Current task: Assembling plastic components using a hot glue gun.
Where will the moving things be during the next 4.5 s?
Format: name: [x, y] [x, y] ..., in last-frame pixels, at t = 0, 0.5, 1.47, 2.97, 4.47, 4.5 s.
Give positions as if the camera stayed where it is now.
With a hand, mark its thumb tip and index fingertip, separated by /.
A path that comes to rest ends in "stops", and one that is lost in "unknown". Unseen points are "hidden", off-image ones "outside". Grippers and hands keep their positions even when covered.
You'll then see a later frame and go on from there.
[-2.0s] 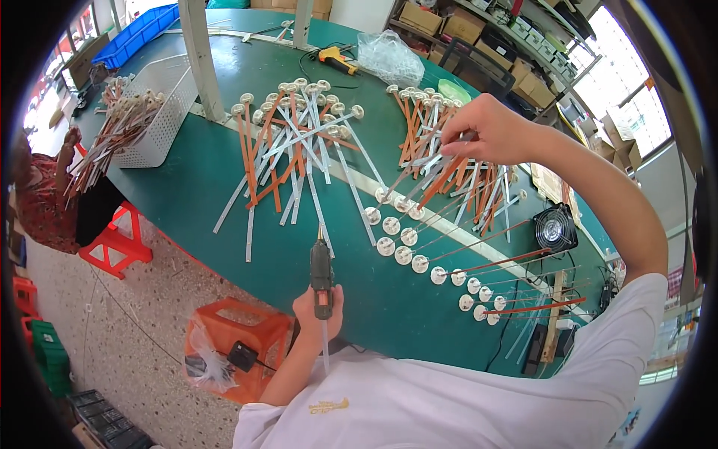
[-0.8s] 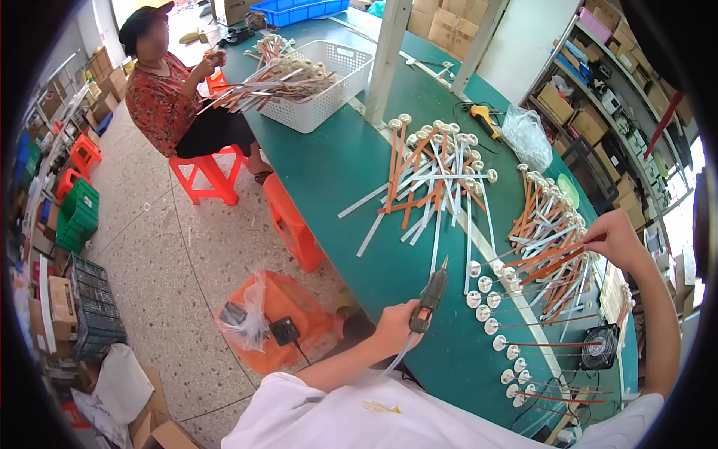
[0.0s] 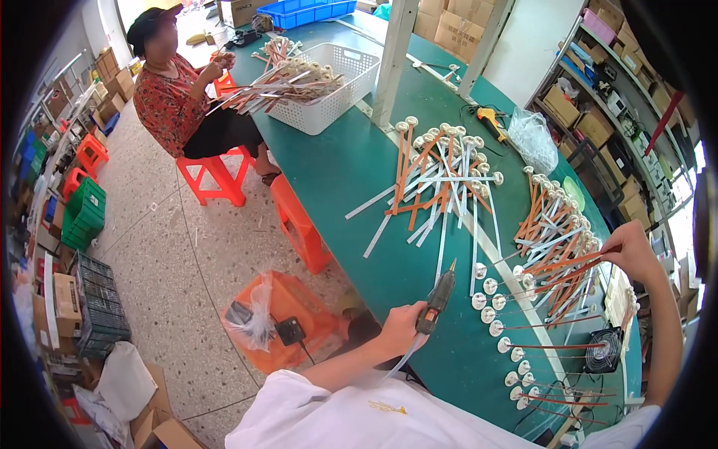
dark hot glue gun with orange trigger: [439, 299] [437, 298] [440, 298] [442, 299] [400, 290] [403, 291]
bunch of strips with white round bases: [559, 271] [567, 276] [564, 277] [565, 293] [605, 279] [610, 283]
left hand: [436, 318]/[431, 313] [437, 317]/[429, 313] [436, 317]/[431, 312] [438, 318]/[433, 312] [414, 314]/[411, 311] [414, 315]/[409, 311]
right hand: [607, 259]/[608, 251] [613, 264]/[613, 257] [610, 269]/[612, 262] [610, 284]/[611, 278] [643, 282]/[643, 277] [647, 280]/[647, 275]

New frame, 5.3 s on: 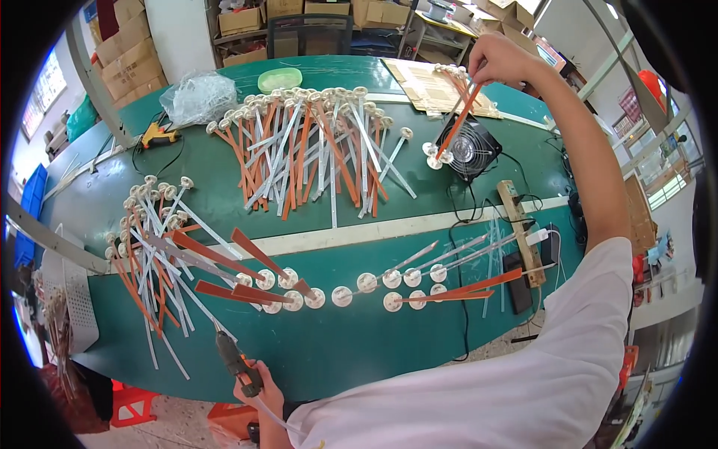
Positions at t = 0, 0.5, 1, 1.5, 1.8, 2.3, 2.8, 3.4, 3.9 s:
dark hot glue gun with orange trigger: [236, 360] [236, 360] [237, 355] [240, 341] [245, 340] [221, 362] [258, 343] stops
bunch of strips with white round bases: [454, 121] [386, 60] [347, 123] hidden hidden hidden hidden hidden hidden
left hand: [259, 362]/[254, 363] [261, 362]/[258, 363] [262, 359]/[259, 360] [263, 354]/[257, 355] [267, 353]/[258, 355] [254, 359]/[243, 360] [281, 361]/[260, 352] stops
right hand: [481, 79]/[478, 75] [414, 44]/[409, 42] [369, 184]/[370, 181] [540, 142]/[538, 131] [475, 351]/[474, 351] [276, 400]/[251, 361] [277, 387]/[263, 362] stops

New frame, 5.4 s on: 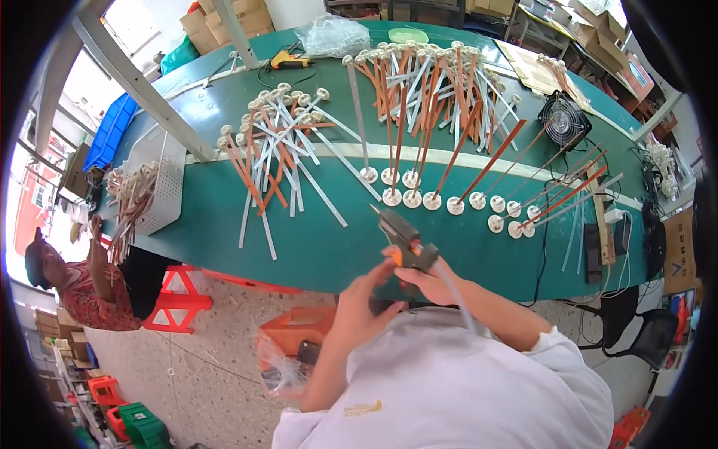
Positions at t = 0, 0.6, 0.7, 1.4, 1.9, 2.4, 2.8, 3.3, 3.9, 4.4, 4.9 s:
dark hot glue gun with orange trigger: [404, 238] [443, 237] [448, 234] [439, 231] [440, 233] [432, 236] [438, 231] [436, 233] [436, 233] [437, 230] [428, 236]
left hand: [401, 301]/[389, 270] [321, 238]/[316, 240] [326, 241]/[321, 242] [283, 237]/[276, 231] [339, 228]/[331, 239] [316, 226]/[319, 242] [309, 221]/[316, 236] [312, 224]/[317, 238] [312, 219]/[318, 233] [317, 219]/[318, 235] [121, 282]/[132, 286]
right hand: [400, 270]/[391, 252] [441, 271]/[434, 253] [443, 266]/[436, 250] [440, 261]/[432, 248] [439, 262]/[431, 248] [432, 265]/[426, 253] [438, 261]/[430, 249] [436, 262]/[430, 249] [436, 263]/[429, 250] [438, 259]/[431, 246] [429, 262]/[423, 248]

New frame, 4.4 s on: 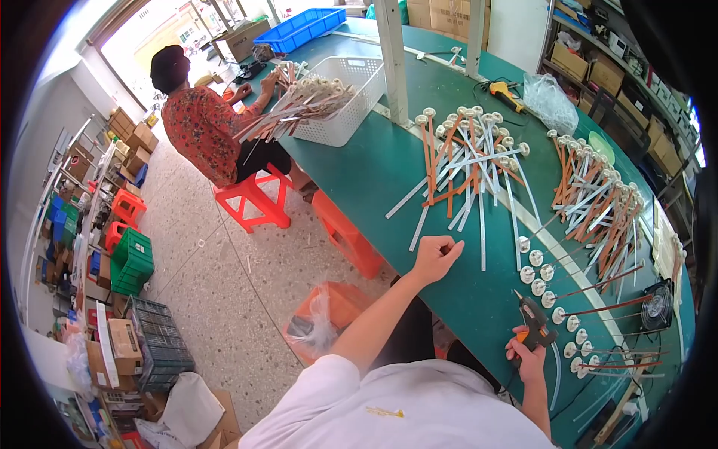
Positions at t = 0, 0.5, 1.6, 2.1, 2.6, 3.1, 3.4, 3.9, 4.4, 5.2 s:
dark hot glue gun with orange trigger: [534, 321] [527, 320] [523, 323] [546, 391] [564, 399] [564, 399] [564, 399] [563, 400] [561, 397] [535, 370]
left hand: [465, 243]/[454, 256] [356, 180]/[355, 191] [292, 47]/[317, 46] [475, 168]/[476, 162] [517, 249]/[523, 235] [514, 246]/[519, 236] [515, 246]/[520, 235] [514, 246]/[519, 234] [510, 249]/[518, 235] [566, 417]/[593, 420]
right hand: [517, 342]/[520, 329] [512, 340]/[516, 326] [506, 346]/[511, 330] [519, 406]/[530, 395] [537, 408]/[551, 396] [535, 409]/[549, 397] [536, 408]/[550, 396] [536, 408]/[550, 396] [534, 406]/[549, 395] [529, 388]/[542, 375]

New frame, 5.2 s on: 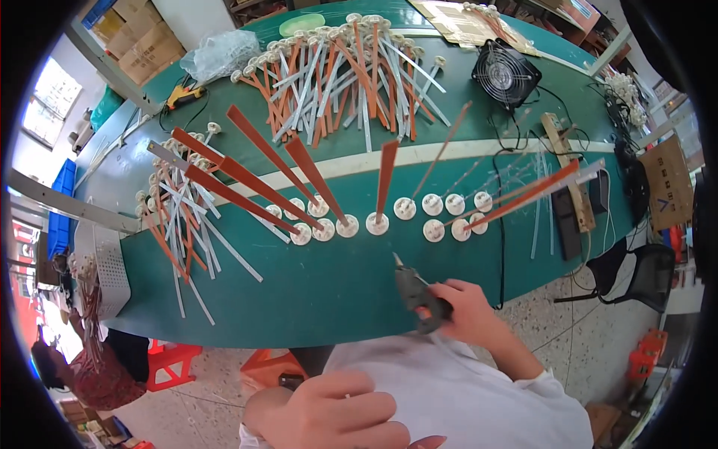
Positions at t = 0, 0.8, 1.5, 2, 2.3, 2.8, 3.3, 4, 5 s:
dark hot glue gun with orange trigger: [417, 294] [364, 298] stops
pair of orange strips with white round bases: [532, 193] [532, 193] [549, 141] [518, 99] [509, 93] stops
left hand: [424, 429]/outside [268, 303]/[268, 317] stops
right hand: [436, 308]/[433, 288] [544, 240]/[554, 224] [516, 184]/[519, 174] [495, 120]/[495, 117] [484, 121]/[487, 115] [492, 138]/[496, 113] [492, 142]/[496, 111] [476, 169]/[489, 171] [501, 203]/[499, 176]

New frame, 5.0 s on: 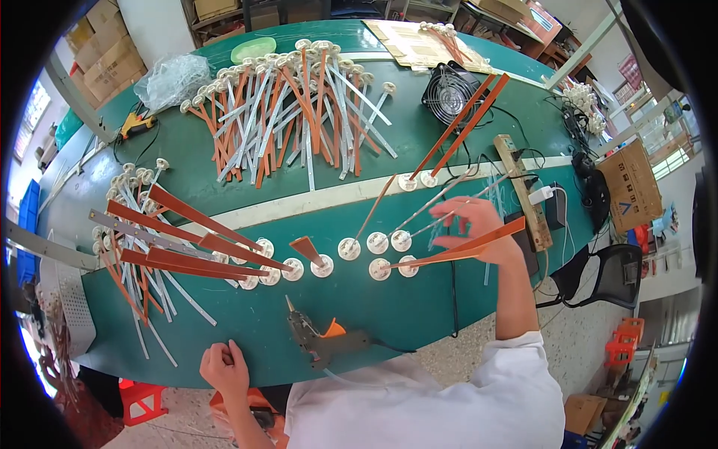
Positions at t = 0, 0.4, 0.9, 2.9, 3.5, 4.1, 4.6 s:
orange strip with white round base: [453, 210] [434, 178] [428, 131] stops
orange and silver strip with white round base: [467, 246] [467, 246] [467, 246] [491, 156] [498, 174] stops
orange and silver strip with white round base: [432, 260] [432, 260] [432, 260] [432, 260] [436, 257] [473, 171] [471, 166]
right hand: [452, 237]/[449, 209] [417, 226]/[414, 217] [406, 170]/[409, 170] [464, 184]/[468, 181] [399, 269]/[401, 255] [435, 191]/[441, 188] [397, 235]/[402, 224]

